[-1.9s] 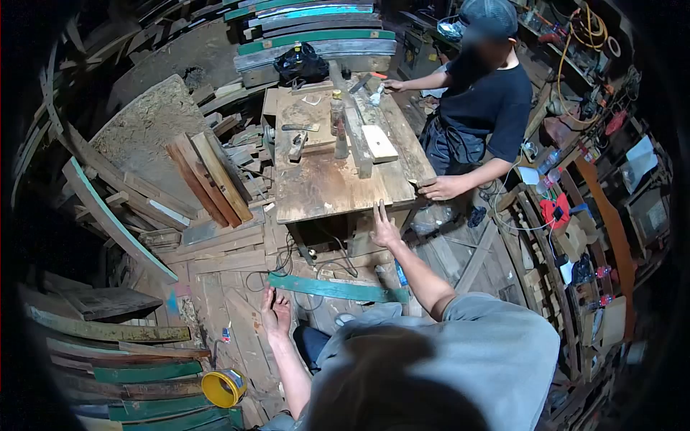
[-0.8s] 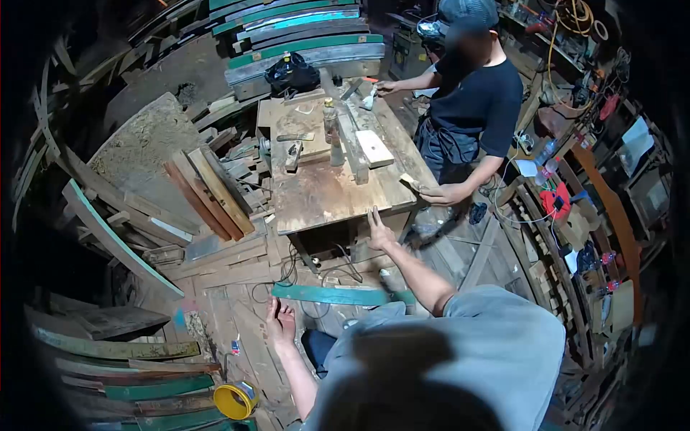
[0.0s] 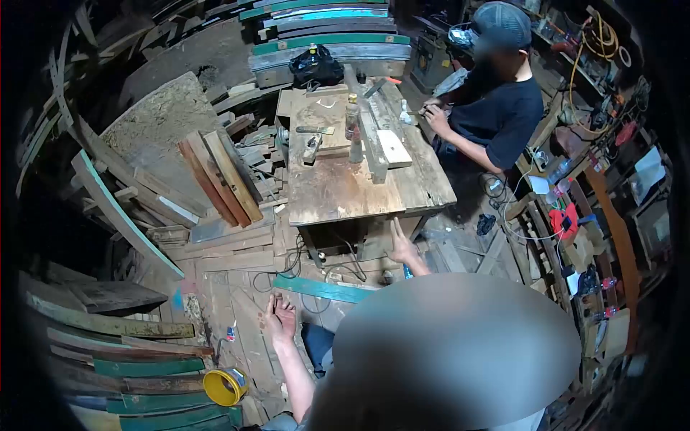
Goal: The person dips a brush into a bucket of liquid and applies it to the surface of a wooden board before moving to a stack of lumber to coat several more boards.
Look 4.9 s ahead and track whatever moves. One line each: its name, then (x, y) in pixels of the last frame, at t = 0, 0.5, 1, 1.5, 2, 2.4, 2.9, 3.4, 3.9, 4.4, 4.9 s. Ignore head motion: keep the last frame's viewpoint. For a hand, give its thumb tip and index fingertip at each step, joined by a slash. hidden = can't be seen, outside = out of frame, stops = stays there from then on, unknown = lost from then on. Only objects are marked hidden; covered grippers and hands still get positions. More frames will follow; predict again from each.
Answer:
left hand: (271, 296)/(275, 292) (263, 301)/(267, 298) (238, 319)/(240, 315) (174, 308)/(176, 306) (186, 363)/(181, 359) (180, 368)/(181, 368) (219, 401)/(220, 399) (208, 406)/(209, 403) (200, 411)/(201, 409) (188, 390)/(189, 388) (212, 390)/(217, 391)
right hand: (387, 252)/(394, 219) (376, 244)/(386, 213) (399, 321)/(400, 324) (271, 267)/(275, 268) (296, 296)/(301, 301) (206, 245)/(210, 252) (240, 281)/(246, 280) (151, 297)/(156, 297) (152, 303)/(156, 304) (141, 335)/(143, 333) (193, 373)/(194, 371)

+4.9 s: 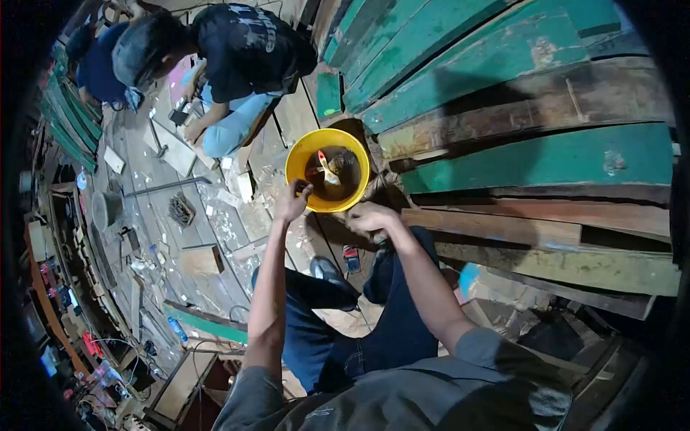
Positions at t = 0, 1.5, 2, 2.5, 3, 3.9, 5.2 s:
paintbrush with red-tipped wooden handle: (327, 170) (327, 163) (329, 168) (345, 166) (336, 161) (314, 168) (370, 130)
left hand: (310, 187)/(305, 184) (328, 154)/(321, 150) (330, 168)/(327, 165) (323, 161)/(318, 159) (285, 163)/(279, 164) (284, 165)/(283, 171) (292, 150)/(286, 152)
right hand: (351, 226)/(355, 228) (362, 172)/(366, 172) (343, 173)/(340, 160) (342, 163)/(345, 157) (336, 155)/(342, 155) (313, 163)/(315, 166) (401, 143)/(394, 141)

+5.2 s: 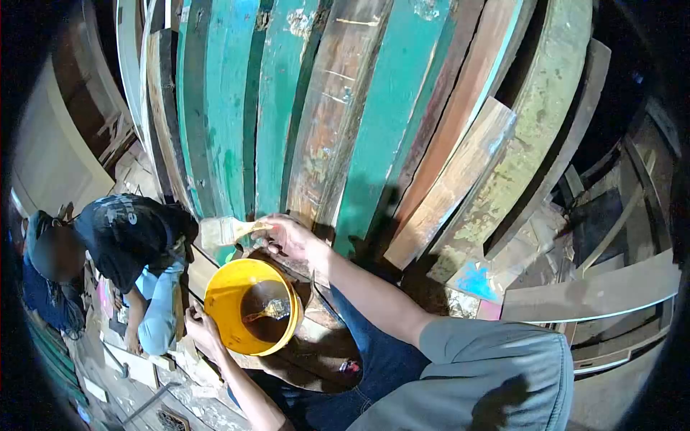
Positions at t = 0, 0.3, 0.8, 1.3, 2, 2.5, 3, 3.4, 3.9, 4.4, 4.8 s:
paintbrush with red-tipped wooden handle: (233, 230) (236, 251) (262, 205) (300, 174) (286, 237) (291, 199) (299, 210) (299, 210) (301, 210) (311, 194) (380, 206)
left hand: (194, 302)/(194, 310) (195, 300)/(197, 307) (198, 299)/(198, 304) (196, 301)/(197, 306) (197, 305)/(198, 311) (196, 308)/(198, 314) (200, 300)/(200, 305) (200, 300)/(200, 306) (201, 299)/(199, 305) (204, 295)/(202, 297) (205, 288)/(205, 289)
right hand: (269, 219)/(263, 223) (261, 247)/(252, 243) (273, 239)/(266, 224) (295, 192)/(288, 201) (277, 233)/(269, 240) (282, 205)/(273, 214) (287, 217)/(279, 226) (287, 219)/(278, 227) (289, 219)/(279, 229) (300, 208)/(291, 218) (369, 221)/(359, 233)

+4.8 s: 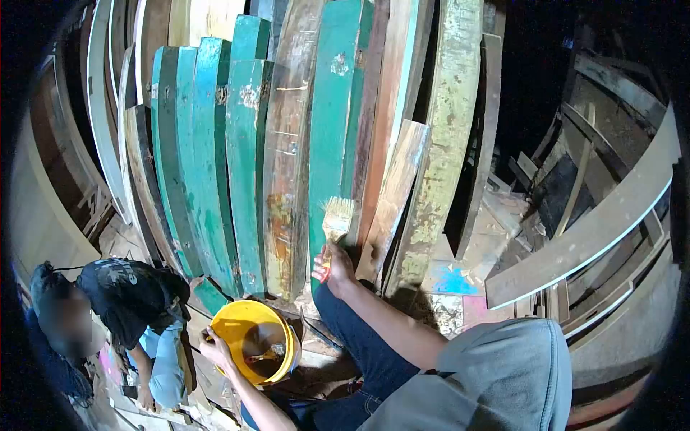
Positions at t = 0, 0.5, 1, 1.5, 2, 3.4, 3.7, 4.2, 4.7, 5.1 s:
paintbrush with red-tipped wooden handle: (335, 226) (299, 262) (293, 265) (296, 269) (292, 267) (264, 289) (250, 330) (263, 342) (251, 326) (240, 310)
left hand: (208, 327)/(208, 330) (205, 338)/(205, 341) (207, 339)/(208, 341) (208, 337)/(207, 340) (210, 339)/(209, 344) (201, 348)/(199, 354) (204, 343)/(205, 349) (206, 344)/(204, 351) (201, 348)/(198, 353) (195, 346)/(195, 354)
right hand: (330, 239)/(324, 251) (301, 273)/(299, 285) (295, 277)/(293, 289) (296, 277)/(295, 287) (294, 278)/(294, 289) (274, 300)/(280, 309) (253, 326)/(255, 320) (256, 335)/(257, 336) (258, 320)/(259, 318) (250, 302)/(254, 302)

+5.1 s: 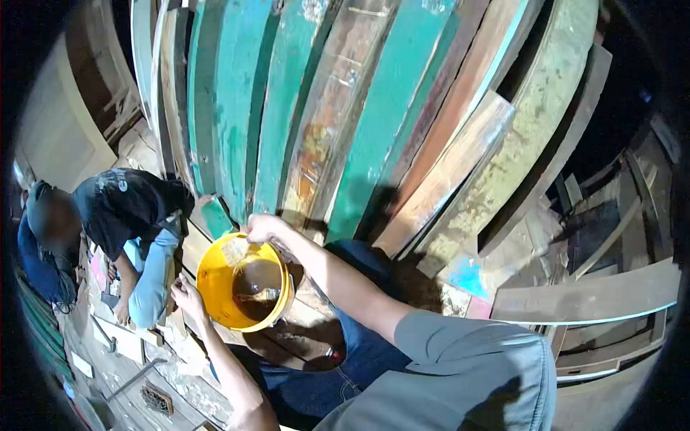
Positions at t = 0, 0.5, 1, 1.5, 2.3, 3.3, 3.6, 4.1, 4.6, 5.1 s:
paintbrush with red-tipped wooden handle: (239, 246) (250, 185) (449, 90) outside (576, 14) hidden outside hidden hidden hidden
left hand: (181, 274)/(180, 282) (185, 278)/(183, 280) (170, 256)/(173, 270) unknown
right hand: (253, 240)/(257, 240) (273, 189)/(269, 190) (465, 115)/(463, 124) (592, 5)/(584, 12) (590, 24)/(588, 44) unknown

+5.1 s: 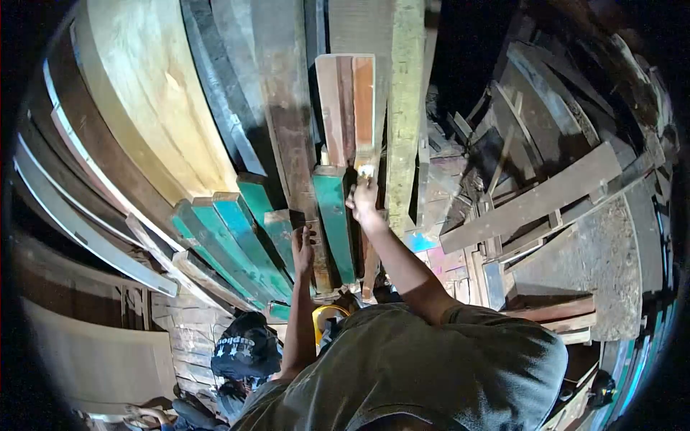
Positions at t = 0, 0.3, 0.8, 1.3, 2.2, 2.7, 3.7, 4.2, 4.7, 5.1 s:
paintbrush with red-tipped wooden handle: (365, 170) (361, 164) (354, 74) (364, 158) (326, 106) (328, 125) (312, 71) (325, 139) (341, 148) (352, 102)
left hand: (304, 230)/(309, 229) (305, 229)/(310, 229) (296, 221)/(302, 220) (305, 225)/(311, 224) (298, 232)/(299, 230) (295, 229)/(301, 231) (285, 226)/(293, 227) (290, 230)/(296, 230) (299, 235)/(300, 233) (311, 228)/(316, 227)
right hand: (362, 179)/(360, 175) (358, 164)/(355, 165) (353, 83)/(348, 82) (361, 165)/(361, 163) (312, 116)/(316, 113) (322, 139)/(325, 136) (301, 85)/(299, 87) (316, 157)/(326, 150) (338, 164)/(342, 156) (349, 122)/(348, 121)

